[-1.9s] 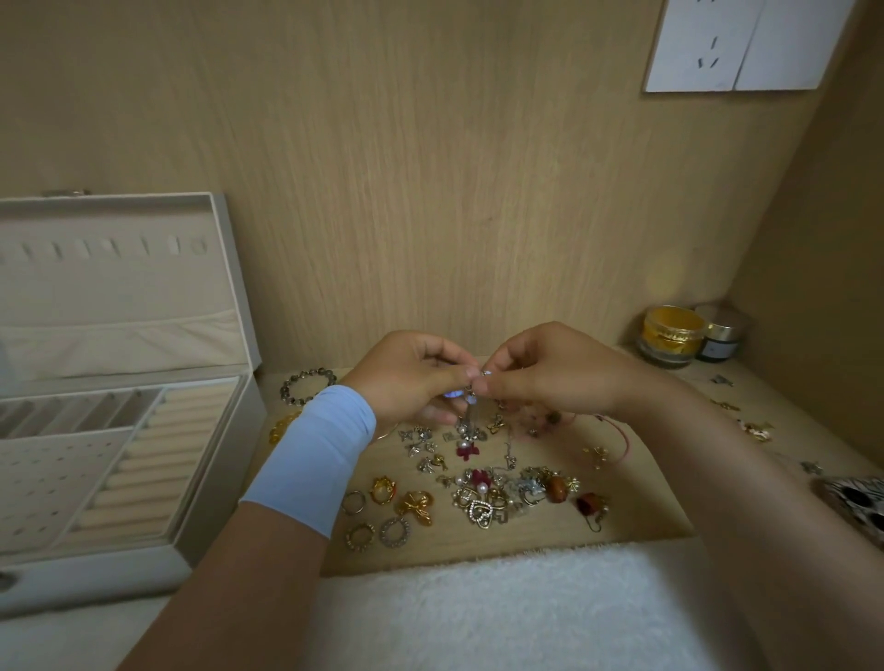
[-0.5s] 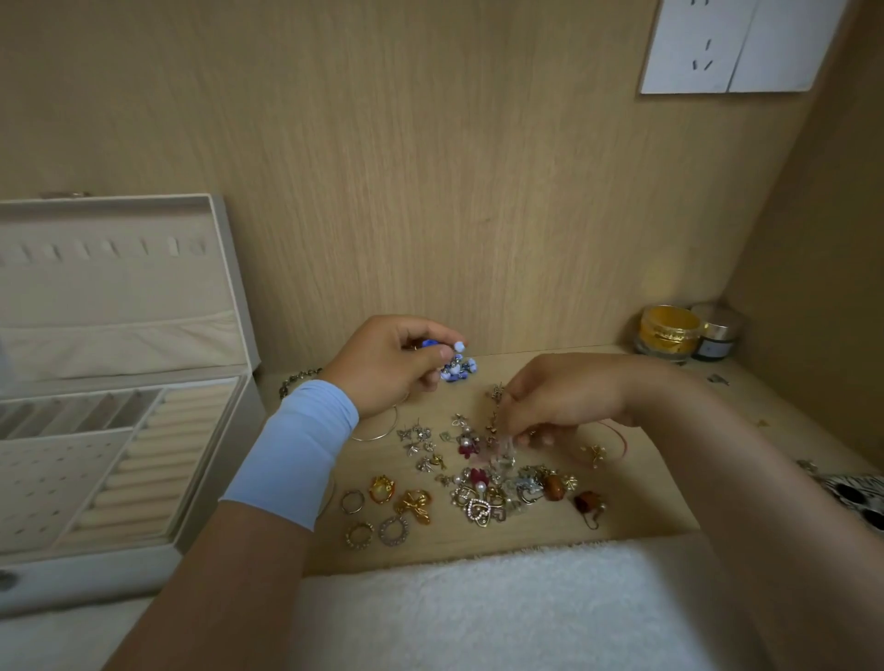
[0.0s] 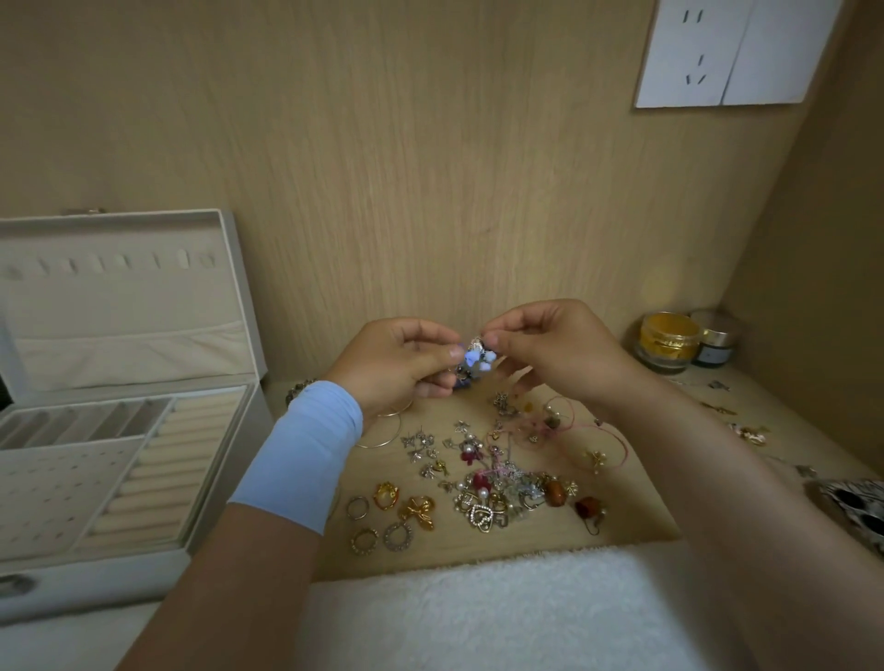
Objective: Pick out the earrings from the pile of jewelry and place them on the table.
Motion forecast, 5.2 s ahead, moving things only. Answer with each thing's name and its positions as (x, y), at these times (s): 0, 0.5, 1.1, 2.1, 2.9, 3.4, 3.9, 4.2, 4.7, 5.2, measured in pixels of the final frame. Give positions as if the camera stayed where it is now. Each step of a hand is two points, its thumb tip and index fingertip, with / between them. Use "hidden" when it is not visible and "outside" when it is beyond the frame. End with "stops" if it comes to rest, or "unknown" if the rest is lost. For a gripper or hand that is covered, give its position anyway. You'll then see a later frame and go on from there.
pink cord tangled with silver chain: (529, 430) (529, 430) (529, 430) hidden hidden hidden hidden (541, 469) (571, 447) (582, 423)
left hand: (463, 355)/(461, 347) (461, 385)/(471, 377) (455, 377)/(464, 369) (405, 411)/(426, 414) (367, 446)/(378, 431) (431, 496)/(417, 473) (453, 481)/(447, 472) (513, 474)/(513, 455) (527, 431)/(539, 425) (564, 414)/(565, 418)
right hand: (486, 343)/(484, 342) (492, 350)/(489, 345) (495, 367)/(483, 367) (429, 452)/(411, 438) (410, 424)/(414, 435) (430, 475)/(430, 477) (474, 491)/(469, 476) (559, 471)/(553, 460) (571, 472)/(557, 456) (571, 371)/(569, 386)

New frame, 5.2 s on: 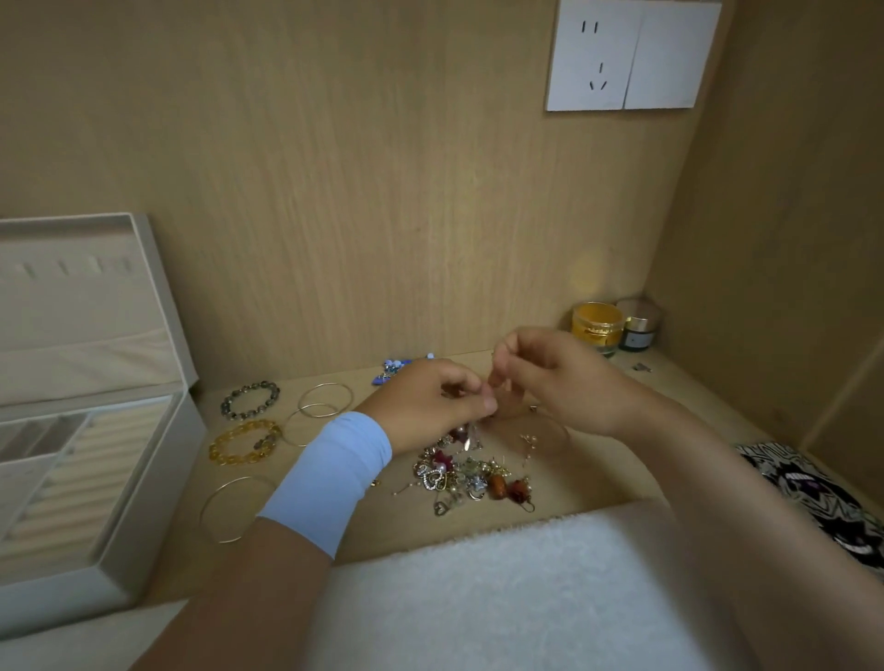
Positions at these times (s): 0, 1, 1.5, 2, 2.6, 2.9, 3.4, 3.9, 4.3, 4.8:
pink cord tangled with silver chain: (488, 405) (460, 395) (456, 382) (465, 383) (461, 385) (455, 386) (457, 373) (453, 365) (459, 368) (441, 362)
left hand: (493, 402)/(495, 406) (444, 373)/(457, 384) (446, 367)/(458, 371) (468, 367)/(467, 368) (458, 351)/(463, 369) (450, 355)/(452, 372) (435, 336)/(443, 351) (433, 330)/(440, 346) (423, 313)/(427, 326) (436, 317)/(443, 333)
right hand: (497, 360)/(496, 374) (499, 378)/(498, 385) (467, 376)/(471, 388) (470, 369)/(464, 365) (470, 372)/(470, 376) (466, 386)/(461, 386) (486, 378)/(465, 373) (474, 355)/(475, 366) (485, 346)/(495, 348) (464, 388)/(446, 340)

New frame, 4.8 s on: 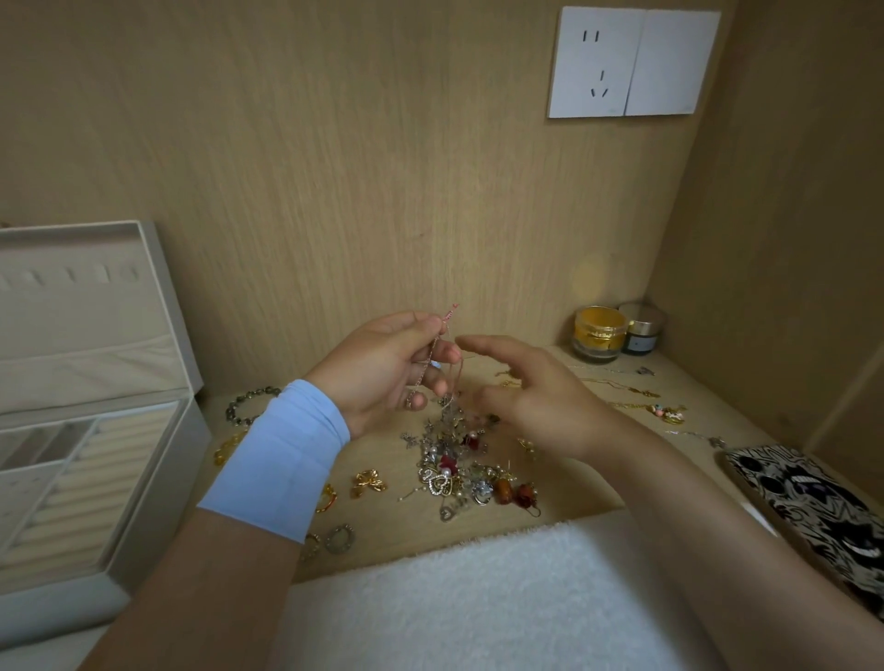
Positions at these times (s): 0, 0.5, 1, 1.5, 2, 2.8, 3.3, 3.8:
pink cord tangled with silver chain: (446, 367) (459, 386) (421, 415) (426, 384) (414, 356) (428, 361) stops
left hand: (442, 322)/(449, 338) (427, 350)/(427, 346) (404, 368)/(400, 386) (400, 340)/(391, 343) (367, 341)/(358, 356) (401, 319)/(388, 345) (392, 330)/(393, 347) (409, 343)/(417, 358)
right hand: (470, 393)/(451, 345) (462, 376)/(457, 372) (463, 366)/(446, 352) (454, 379)/(438, 398) (508, 339)/(497, 358) (431, 345)/(424, 363) (441, 328)/(434, 343) (431, 319)/(433, 340)

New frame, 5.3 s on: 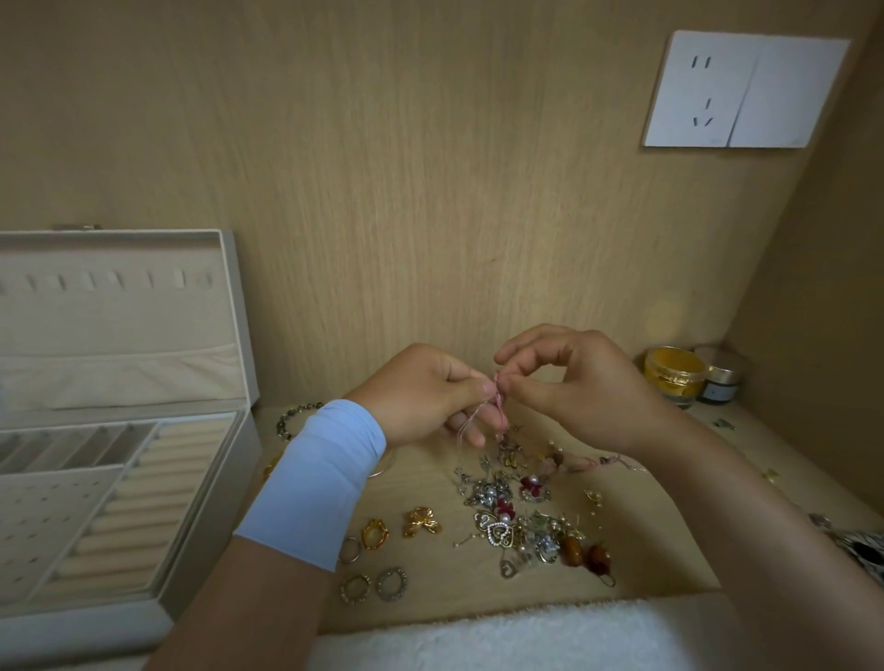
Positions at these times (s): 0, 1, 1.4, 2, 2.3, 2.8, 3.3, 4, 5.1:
pink cord tangled with silver chain: (496, 394) (500, 386) (505, 378) (493, 375) (496, 368) (501, 366) (488, 369) (475, 396) (501, 392)
left hand: (490, 386)/(503, 408) (487, 357)/(503, 371) (469, 342)/(490, 361) (458, 338)/(474, 355) (463, 328)/(477, 346) (455, 339)/(469, 348) (446, 335)/(451, 345) (434, 343)/(441, 355) (491, 380)/(501, 393)
right hand: (501, 384)/(499, 389) (503, 364)/(496, 387) (526, 329)/(529, 389) (513, 350)/(552, 357) (516, 340)/(545, 355) (524, 327)/(560, 337) (533, 353)/(524, 336) (528, 460)/(490, 420) (511, 366)/(494, 377)

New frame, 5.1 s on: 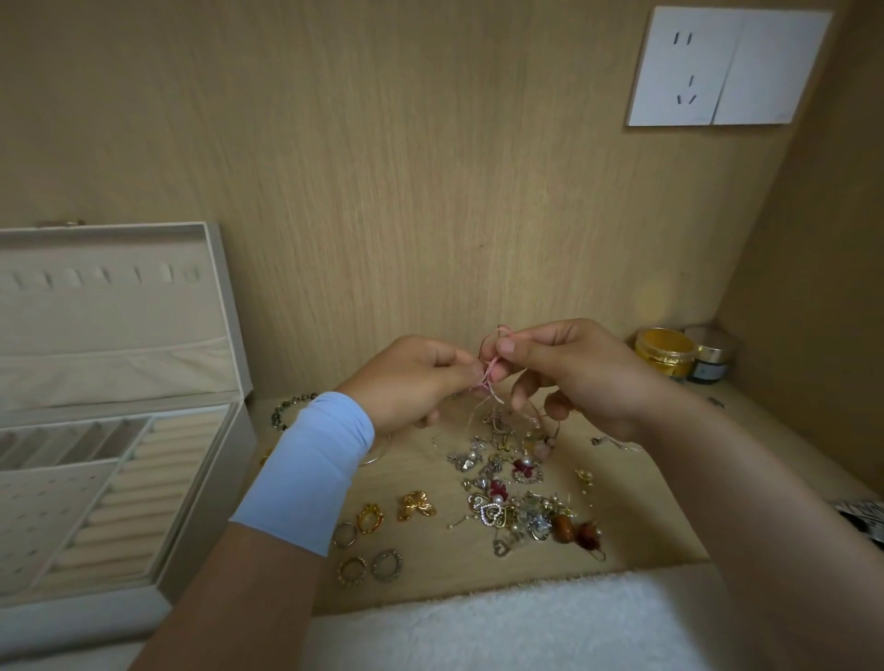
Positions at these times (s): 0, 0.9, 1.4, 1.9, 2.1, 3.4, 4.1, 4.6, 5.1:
pink cord tangled with silver chain: (490, 376) (485, 386) (482, 397) (492, 380) (487, 384) (485, 388) (502, 401) (488, 387) (473, 380)
left hand: (481, 365)/(491, 377) (483, 376)/(486, 386) (484, 365)/(484, 384) (472, 372)/(472, 390) (479, 373)/(456, 393) (490, 360)/(494, 367) (492, 370)/(494, 380) (488, 344)/(498, 369) (479, 370)/(479, 384)
right hand: (500, 350)/(483, 361) (488, 374)/(487, 375) (487, 386)/(488, 392) (504, 355)/(505, 363) (495, 351)/(490, 370) (495, 376)/(493, 373) (503, 372)/(502, 375) (492, 379)/(509, 409) (501, 355)/(527, 341)

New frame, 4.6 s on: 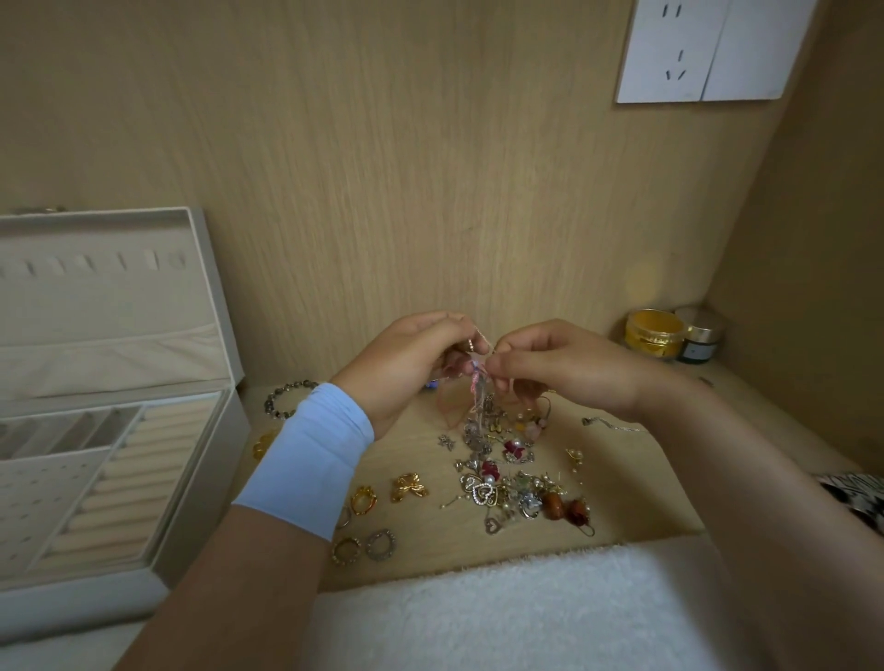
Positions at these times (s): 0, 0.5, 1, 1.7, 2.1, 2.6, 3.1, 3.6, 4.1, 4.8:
pink cord tangled with silver chain: (478, 369) (463, 363) (442, 349) (469, 385) (499, 374) (486, 374) (483, 376) (474, 358) (478, 363) (472, 355)
left hand: (477, 327)/(487, 350) (469, 352)/(469, 366) (433, 315)/(430, 333) (457, 377)/(483, 372) (448, 354)/(463, 363) (433, 361)/(434, 368) (453, 348)/(460, 372) (456, 302)/(462, 336) (464, 324)/(471, 357) (447, 312)/(457, 333)
right hand: (481, 361)/(498, 390) (491, 338)/(516, 322) (508, 311)/(524, 311) (520, 285)/(508, 305) (534, 277)/(521, 298) (536, 290)/(527, 316) (521, 393)/(526, 408) (487, 439)/(505, 409) (462, 413)/(452, 343) (453, 413)/(430, 338)

